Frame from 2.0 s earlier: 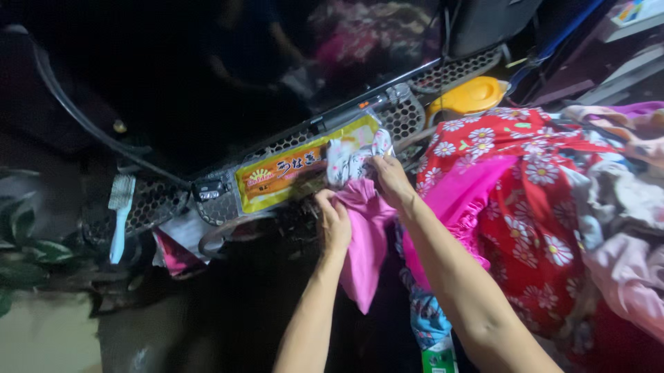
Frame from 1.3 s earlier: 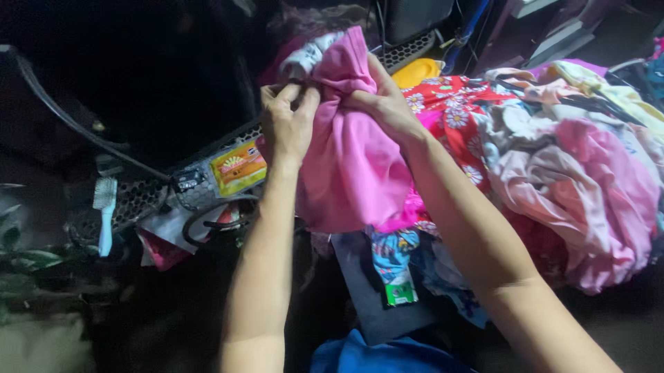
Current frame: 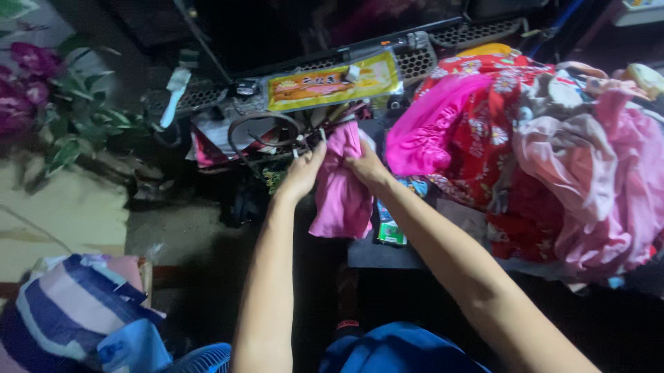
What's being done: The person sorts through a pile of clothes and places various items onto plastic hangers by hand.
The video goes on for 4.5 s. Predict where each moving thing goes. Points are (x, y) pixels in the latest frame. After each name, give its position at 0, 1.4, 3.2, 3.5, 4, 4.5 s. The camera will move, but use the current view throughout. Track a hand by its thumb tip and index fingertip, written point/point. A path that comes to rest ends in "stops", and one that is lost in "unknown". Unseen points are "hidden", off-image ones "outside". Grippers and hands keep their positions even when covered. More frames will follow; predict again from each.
bright pink garment: (342, 186) (273, 184) hidden (610, 155) (654, 149) (654, 149)
left hand: (322, 145)/(321, 161) (292, 185)/(299, 167) (494, 140)/(483, 91) (541, 149)/(527, 116) (391, 129)/(378, 105) (272, 146)/(264, 125)
right hand: (343, 160)/(343, 135) (277, 131)/(273, 107) unknown

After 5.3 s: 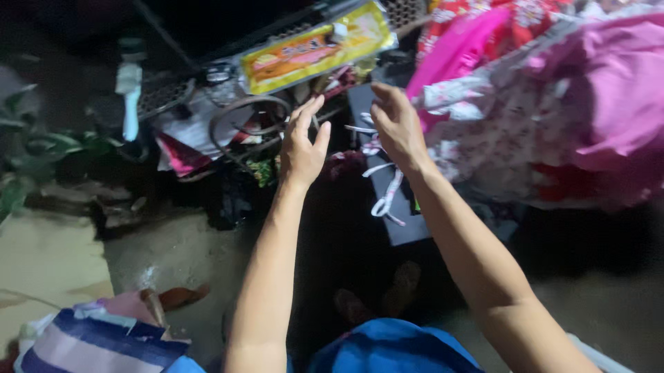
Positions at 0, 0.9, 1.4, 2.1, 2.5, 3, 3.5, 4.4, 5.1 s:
bright pink garment: (612, 93) (627, 123) outside outside outside outside outside stops
white floral garment: (498, 130) (498, 130) (498, 130) (498, 130) (498, 130) (498, 130) (599, 122) (552, 122) (552, 122)
left hand: (328, 126)/(322, 100) (595, 24)/outside outside outside outside outside (608, 74)/(581, 43) outside outside
right hand: (374, 108)/(374, 85) (647, 62)/(663, 39) outside outside outside outside outside outside outside

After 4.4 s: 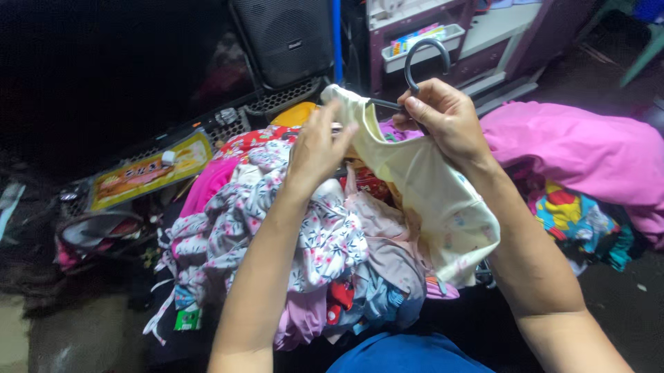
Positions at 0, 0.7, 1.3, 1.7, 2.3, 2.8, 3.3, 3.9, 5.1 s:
white floral garment: (265, 223) (265, 223) (265, 223) (265, 223) (265, 223) (265, 223) (265, 223) (265, 223) (302, 206)
pale yellow printed top: (425, 192) (420, 199) (432, 199) (408, 185) (393, 164) (429, 188) (405, 199) (394, 177) (383, 182)
black plastic hanger: (415, 98) (435, 159) (431, 168) (441, 115) (435, 122) (475, 92) (516, 111) (460, 174) (487, 178)
left hand: (356, 130)/(337, 101) (344, 117)/(351, 107) (349, 120)/(368, 107) (339, 150)/(342, 137) (426, 200)/(429, 187) (442, 195)/(433, 183) (408, 214)/(397, 205) (370, 160)/(367, 150) (259, 159)/(236, 157)
right hand: (411, 102)/(407, 100) (426, 163)/(427, 157) (433, 180)/(423, 161) (456, 138)/(454, 127) (428, 116)/(433, 111) (465, 80)/(468, 79) (524, 97)/(524, 93) (446, 203)/(435, 190) (332, 213)/(315, 143)

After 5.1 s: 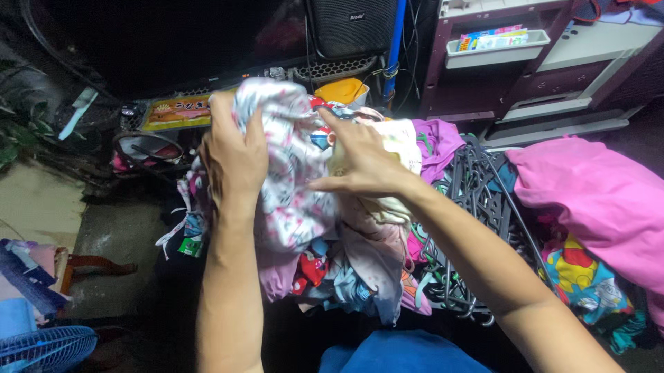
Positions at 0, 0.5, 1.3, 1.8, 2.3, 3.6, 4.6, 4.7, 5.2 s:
white floral garment: (285, 166) (421, 60) outside (641, 256) (585, 216) stops
pale yellow printed top: (386, 161) (386, 161) (386, 161) (386, 161) (378, 152) (388, 158) (397, 147) (394, 141) (423, 167)
light pink garment: (277, 275) (277, 275) (277, 275) (277, 275) (277, 275) (592, 126) outside stops
white garment with blue logo: hidden hidden (307, 162) (307, 162) (307, 162) (307, 162) (304, 162) (299, 165) (293, 163)
left hand: (264, 114)/(246, 107) (363, 133)/(339, 80) outside (593, 243)/(591, 218) (440, 158)/(439, 138) (531, 206)/(534, 183) (323, 170)/(305, 150) (317, 181)/(299, 168) (334, 150)/(330, 139)
right hand: (323, 185)/(325, 115) (477, 25)/(439, 15) outside (593, 209)/(585, 183) (473, 188)/(474, 151) outside/(658, 23) (365, 183)/(359, 146) (362, 187)/(353, 164) (389, 160)/(394, 145)

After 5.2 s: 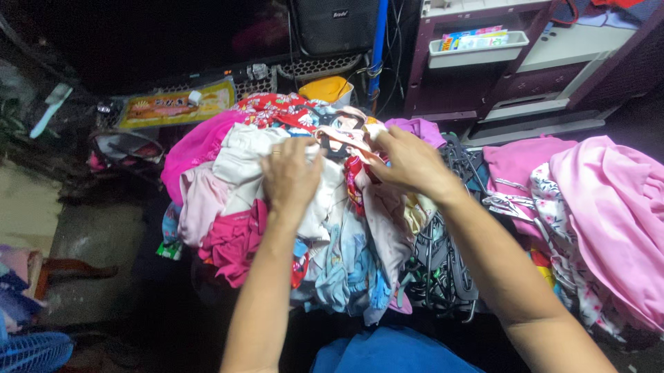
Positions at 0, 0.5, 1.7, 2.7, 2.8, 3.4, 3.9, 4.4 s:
pale yellow printed top: (405, 176) (494, 210) stops
peach tank top: (379, 212) (380, 195) (399, 125) (438, 122) (443, 118) (476, 113) (439, 135) (420, 124)
black plastic hanger: hidden hidden (454, 82) (548, 47) (579, 24) (659, 2) (484, 71) (494, 113)
white garment with blue logo: (270, 171) (277, 170) (264, 175) (256, 191) (253, 192) (243, 188) (253, 178) (253, 178)
red patterned garment: (355, 181) (355, 181) (355, 181) (354, 170) (345, 173) (353, 175) (387, 189) (387, 189)
left hand: (314, 156)/(309, 144) (324, 154)/(327, 149) (356, 184)/(349, 151) (298, 148)/(301, 129) (296, 146)/(296, 126) (320, 158)/(313, 137) (420, 72)/(389, 55) (367, 49)/(342, 15)
right hand: (370, 166)/(376, 149) (344, 156)/(362, 143) (440, 123)/(427, 98) (522, 89)/(507, 58) (546, 76)/(531, 41) (605, 44)/(607, 2) (483, 81)/(455, 73) (502, 138)/(487, 123)

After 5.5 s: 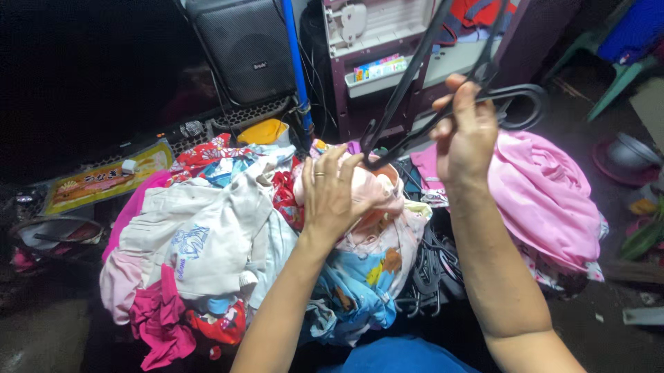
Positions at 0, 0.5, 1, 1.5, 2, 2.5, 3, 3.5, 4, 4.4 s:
pale yellow printed top: (415, 216) (415, 216) (403, 182) (373, 196) (371, 180) stops
peach tank top: (368, 202) (348, 178) (344, 182) (331, 179) (311, 158) (392, 80) (621, 70) (646, 111) (545, 113) (518, 156)
black plastic hanger: (456, 93) (441, 167) (450, 173) (430, 191) (430, 191) hidden hidden hidden hidden hidden
blue cartoon-print garment: (358, 285) (358, 285) (358, 285) (358, 285) (358, 285) (369, 213) (505, 183) (509, 233) (499, 228) (529, 216)
left hand: (378, 196)/(359, 155) (325, 157)/(322, 146) (383, 201)/(373, 176) (320, 154)/(317, 135) (298, 122)/(282, 91) (331, 211)/(316, 139) (469, 110)/(475, 94) (475, 184)/(471, 176) (463, 168)/(447, 152) (452, 180)/(453, 168)
right hand: (467, 89)/(455, 85) (443, 156)/(455, 151) (451, 165)/(463, 170) (375, 212)/(381, 194) (307, 192)/(298, 183) (394, 67)/(377, 45) (642, 15)/outside (646, 104)/(631, 90) (526, 173)/(525, 148) (472, 189)/(470, 158)

